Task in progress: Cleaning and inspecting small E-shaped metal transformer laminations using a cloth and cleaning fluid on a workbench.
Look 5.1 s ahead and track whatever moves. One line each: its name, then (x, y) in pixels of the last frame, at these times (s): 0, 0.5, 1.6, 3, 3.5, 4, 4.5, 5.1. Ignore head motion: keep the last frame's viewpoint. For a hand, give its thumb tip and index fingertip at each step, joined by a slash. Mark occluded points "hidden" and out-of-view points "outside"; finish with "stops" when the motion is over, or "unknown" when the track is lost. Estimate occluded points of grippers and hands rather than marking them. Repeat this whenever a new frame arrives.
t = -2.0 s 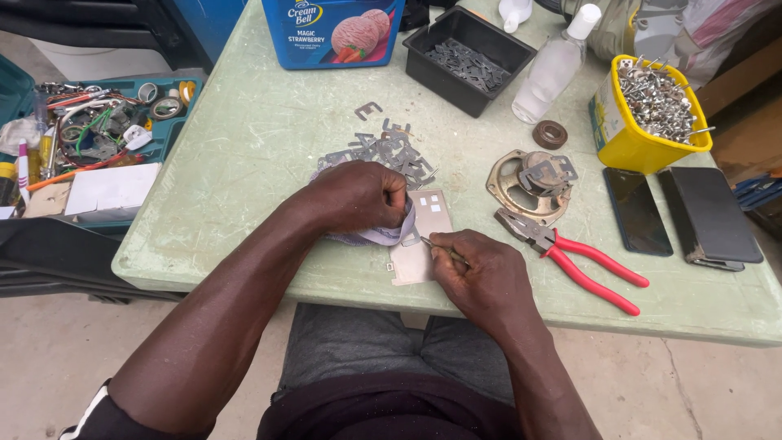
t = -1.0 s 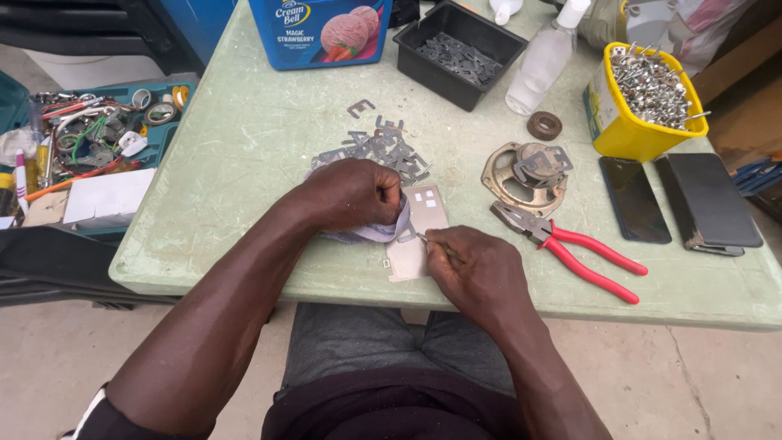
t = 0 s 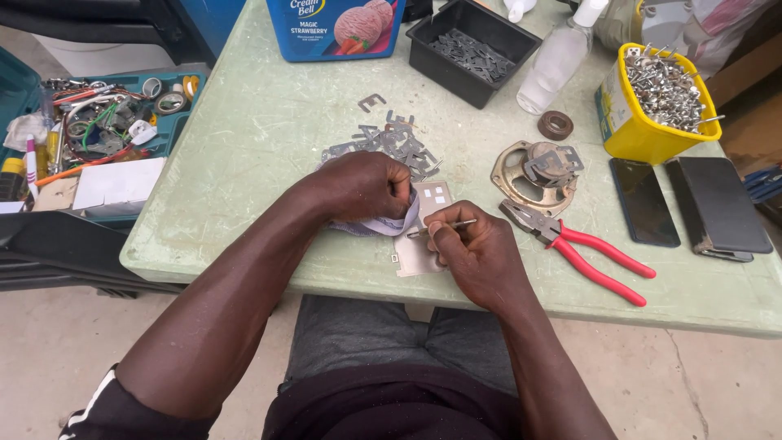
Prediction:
purple cloth: (384, 225) (383, 226) (389, 225) (387, 226) (390, 225) (385, 210) (396, 194) (396, 202)
thin metal scraper tool: (441, 227) (443, 228) (452, 227) (447, 230) (479, 210) (472, 208) (464, 204) (464, 204)
E-shaped metal lamination: (413, 231) (414, 232) (419, 231) (416, 233) (415, 232) (413, 212) (447, 188) (445, 185)
left hand: (406, 214)/(403, 212) (404, 215)/(404, 213) (402, 213)/(403, 214) (404, 214)/(405, 214) (404, 211)/(404, 211) (404, 186)/(397, 206) (410, 167)/(413, 193) (415, 198)/(412, 192)
right hand: (436, 227)/(427, 228) (438, 228)/(429, 229) (444, 229)/(434, 228) (438, 236)/(429, 232) (463, 211)/(459, 200) (406, 225)/(418, 211) (461, 189)/(464, 175) (455, 192)/(475, 168)

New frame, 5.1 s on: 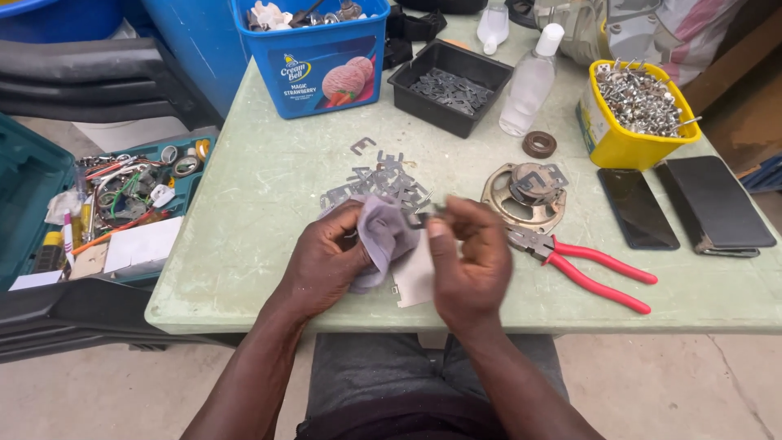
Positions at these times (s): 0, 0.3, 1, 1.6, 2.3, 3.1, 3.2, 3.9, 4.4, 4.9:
purple cloth: (380, 238) (380, 243) (370, 254) (368, 257) (379, 274) (377, 276) (375, 276) (346, 250) (279, 235) (265, 233)
E-shaped metal lamination: (424, 218) (403, 226) hidden hidden hidden (388, 232) (384, 230) (488, 179) (545, 178) (549, 177)
left hand: (395, 233)/(395, 227) (389, 229)/(395, 243) (370, 226)/(375, 252) (371, 213)/(385, 251) (383, 225)/(396, 244) (382, 242)/(394, 249) (382, 239)/(391, 244) (328, 226)/(344, 224) (248, 236)/(262, 227) (201, 214)/(231, 202)
right hand: (434, 223)/(448, 199) (409, 234)/(408, 214) (385, 245)/(380, 260) (393, 242)/(390, 260) (404, 234)/(398, 243) (398, 241)/(396, 215) (397, 247)/(393, 221) (498, 198)/(498, 189) (565, 167)/(566, 171) (405, 193)/(393, 172)

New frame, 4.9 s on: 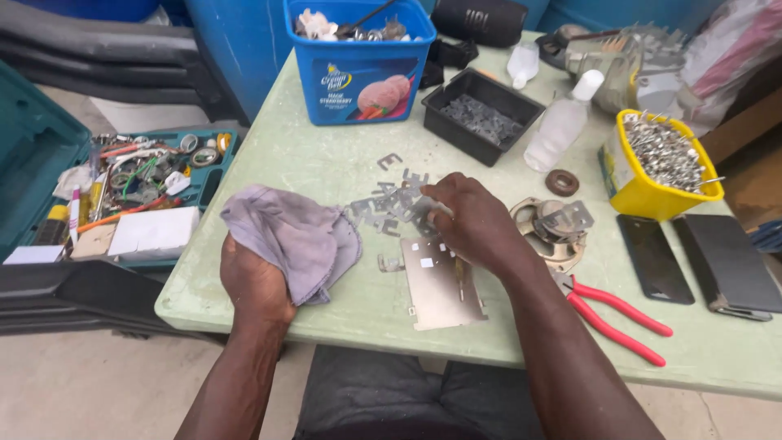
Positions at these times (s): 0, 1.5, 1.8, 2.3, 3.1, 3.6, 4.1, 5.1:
purple cloth: (293, 238) (414, 292) (404, 291) (394, 288) (395, 299) (418, 314) (421, 308) (430, 311)
E-shaped metal lamination: hidden (425, 278) (425, 280) (424, 279) (426, 277) hidden hidden (443, 267)
left hand: (235, 212)/(263, 203) (415, 259)/(421, 294) (393, 258)/(405, 286) (371, 254)/(399, 266) (381, 264)/(406, 279) (428, 284)/(418, 300) (422, 277)/(414, 301) (439, 287)/(435, 285)
right hand: (436, 215)/(425, 193) (435, 287)/(444, 278) (436, 288)/(445, 285) (438, 287)/(447, 287) (437, 285)/(438, 277) (432, 299)/(436, 295) (431, 302)/(435, 276) (456, 272)/(461, 267)

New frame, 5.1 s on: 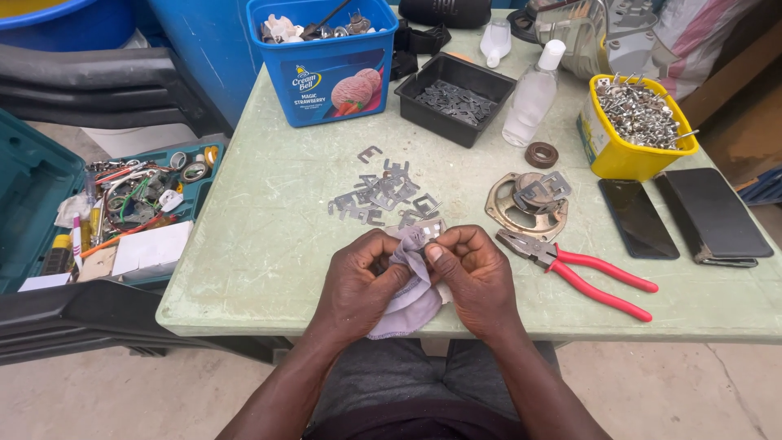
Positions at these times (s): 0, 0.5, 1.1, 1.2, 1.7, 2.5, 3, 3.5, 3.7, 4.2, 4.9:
purple cloth: (409, 287) (407, 287) (404, 292) (410, 294) (414, 297) (363, 261) (303, 247) (289, 251) (296, 252) (300, 248) (355, 268)
E-shaped metal lamination: (423, 246) (424, 243) (412, 247) (415, 250) (419, 252) (421, 252) (554, 184) stops
E-shaped metal lamination: hidden hidden hidden hidden hidden hidden hidden hidden hidden (402, 192) (364, 227)
left hand: (416, 263)/(413, 262) (405, 249)/(410, 269) (419, 260)/(413, 266) (425, 271)/(417, 267) (424, 264)/(417, 269) (317, 220)/(345, 227) (252, 210)/(280, 210) (231, 217)/(260, 214) (234, 217)/(259, 211) (248, 211)/(278, 194) (356, 239)/(360, 229)
right hand: (434, 248)/(439, 243) (428, 257)/(430, 240) (431, 254)/(422, 241) (431, 251)/(422, 240) (434, 253)/(427, 236) (438, 263)/(431, 242) (567, 188)/(575, 173) (521, 170)/(515, 158) (422, 192)/(413, 186) (409, 195)/(408, 189) (370, 240)/(362, 224)

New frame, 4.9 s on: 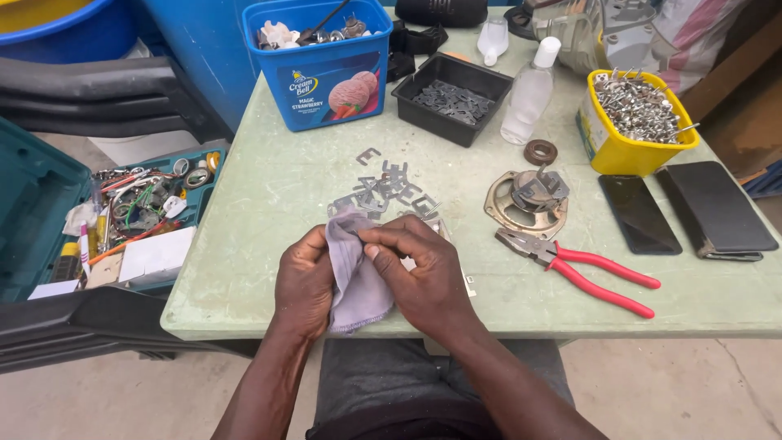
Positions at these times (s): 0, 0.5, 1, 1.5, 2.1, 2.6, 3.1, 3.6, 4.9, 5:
E-shaped metal lamination: (360, 231) (365, 238) (369, 245) (373, 251) (372, 258) hidden hidden hidden (370, 233) (373, 231)
left hand: (354, 242)/(359, 232) (365, 241)/(366, 253) (366, 237)/(370, 251) (363, 249)/(370, 248) (354, 254)/(365, 252) (357, 243)/(362, 256) (342, 237)/(352, 257) (343, 234)/(354, 260) (334, 239)/(357, 237) (342, 242)/(363, 244)
right hand: (366, 244)/(358, 228) (375, 254)/(374, 249) (371, 265)/(369, 267) (381, 254)/(381, 254) (376, 261)/(379, 263) (375, 276)/(378, 279) (359, 272)/(359, 273) (356, 269)/(359, 269) (382, 249)/(378, 249) (381, 250)/(379, 249)

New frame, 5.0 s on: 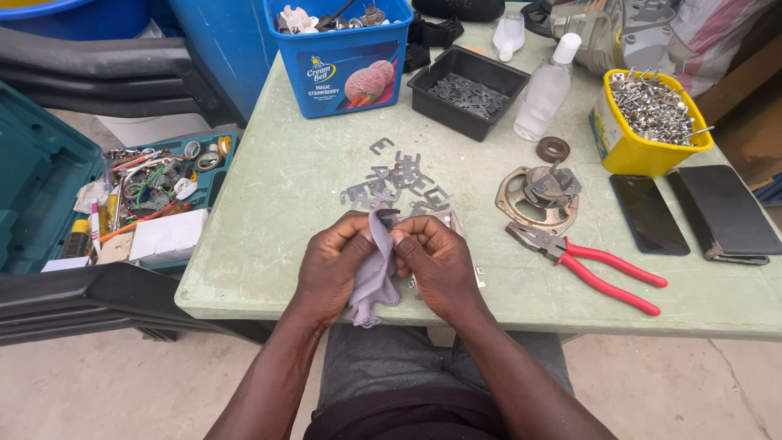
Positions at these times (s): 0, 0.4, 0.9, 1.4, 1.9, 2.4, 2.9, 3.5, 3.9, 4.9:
purple cloth: (373, 269) (391, 271) (374, 267) (377, 269) (331, 253) (297, 244) (307, 248) (343, 258) (365, 268) (374, 277)
E-shaped metal lamination: (387, 219) (401, 223) (391, 225) (396, 235) (564, 174) stops
E-shaped metal lamination: hidden hidden hidden hidden hidden hidden (374, 205) (385, 222) (392, 235) (393, 238)
left hand: (357, 228)/(378, 231) (404, 241)/(406, 262) (372, 214)/(395, 228) (372, 220)/(387, 255) (288, 220)/(308, 209) (241, 211)/(262, 195) (263, 207)/(277, 218) (328, 221)/(343, 230) (377, 235)/(378, 215) (383, 228)/(383, 254)
right hand: (396, 237)/(392, 236) (409, 229)/(407, 220) (414, 225)/(409, 222) (405, 237)/(410, 229) (580, 175)/(585, 172) (582, 147)/(586, 146) (371, 206)/(374, 204) (404, 233)/(395, 219) (407, 237)/(407, 216) (396, 243)/(391, 230)

